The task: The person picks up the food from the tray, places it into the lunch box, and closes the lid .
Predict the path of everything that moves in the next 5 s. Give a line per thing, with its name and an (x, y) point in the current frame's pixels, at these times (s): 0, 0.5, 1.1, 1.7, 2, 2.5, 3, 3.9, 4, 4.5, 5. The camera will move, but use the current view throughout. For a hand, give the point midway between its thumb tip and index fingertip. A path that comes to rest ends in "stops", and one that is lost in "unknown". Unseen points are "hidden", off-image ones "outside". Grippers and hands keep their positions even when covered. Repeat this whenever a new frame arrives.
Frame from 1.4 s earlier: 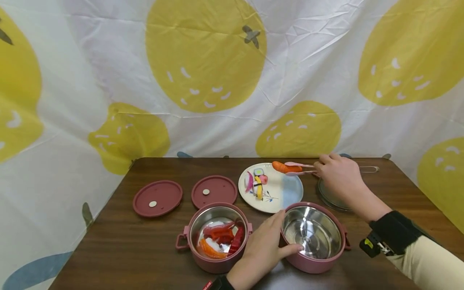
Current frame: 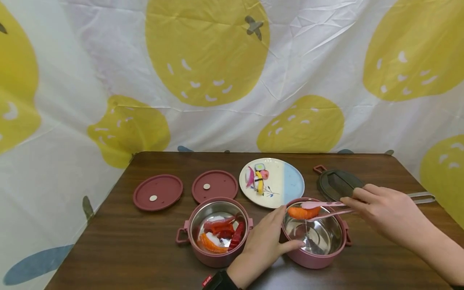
pink-tipped tongs: (339, 208) (329, 213) (330, 216) (335, 211) (335, 198) (318, 176) (293, 167) (274, 172) (273, 172) (273, 173) (280, 170)
orange shrimp sushi: (304, 212) (299, 221) stops
right hand: (336, 198) (327, 205) (327, 207) (331, 203) (330, 190) (312, 167) (291, 161) (270, 162) (270, 163) (270, 164) (278, 162)

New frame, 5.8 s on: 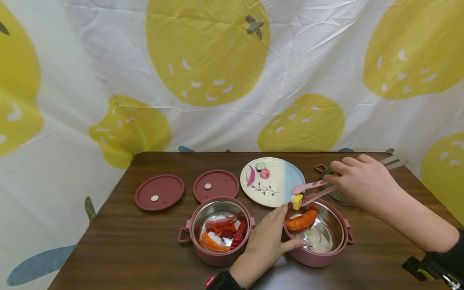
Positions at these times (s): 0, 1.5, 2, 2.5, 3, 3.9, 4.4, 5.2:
pink-tipped tongs: (323, 188) (335, 226) (342, 215) (336, 190) (324, 178) (297, 166) (285, 165) (276, 168)
yellow egg sushi: (297, 201) (321, 240) (318, 237) stops
right hand: (321, 178) (339, 212) (346, 206) (340, 183) (327, 170) (296, 164) (286, 158) (276, 161)

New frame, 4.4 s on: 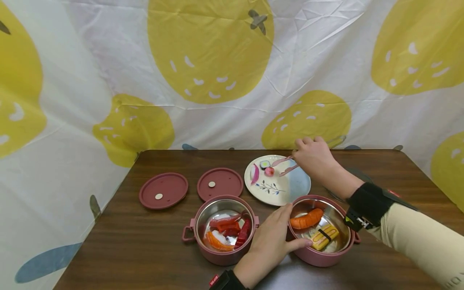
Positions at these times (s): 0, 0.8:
pink-tipped tongs: (290, 163) (280, 166)
right hand: (291, 156) (281, 159)

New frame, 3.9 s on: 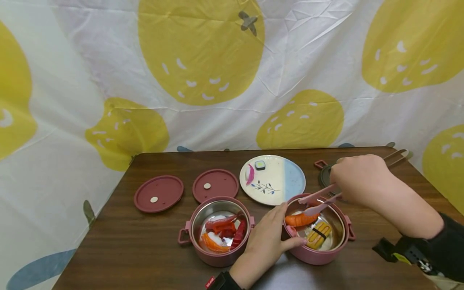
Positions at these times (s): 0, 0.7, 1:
pink-tipped tongs: (330, 194) (298, 158) (286, 155)
right hand: (330, 189) (301, 154) (288, 151)

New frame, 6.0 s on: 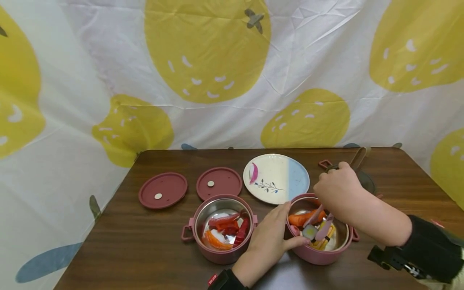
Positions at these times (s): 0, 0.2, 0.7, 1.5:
pink-tipped tongs: (324, 214) (324, 213) (330, 202) (284, 157)
right hand: (316, 197) (317, 199) (327, 192) (282, 148)

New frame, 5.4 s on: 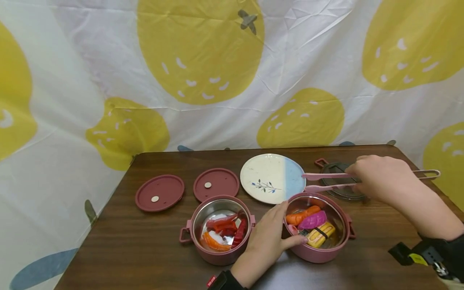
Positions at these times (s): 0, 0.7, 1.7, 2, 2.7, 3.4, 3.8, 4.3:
pink-tipped tongs: (341, 180) (329, 190) (320, 191) stops
right hand: (337, 184) (318, 194) (311, 202) (313, 215) stops

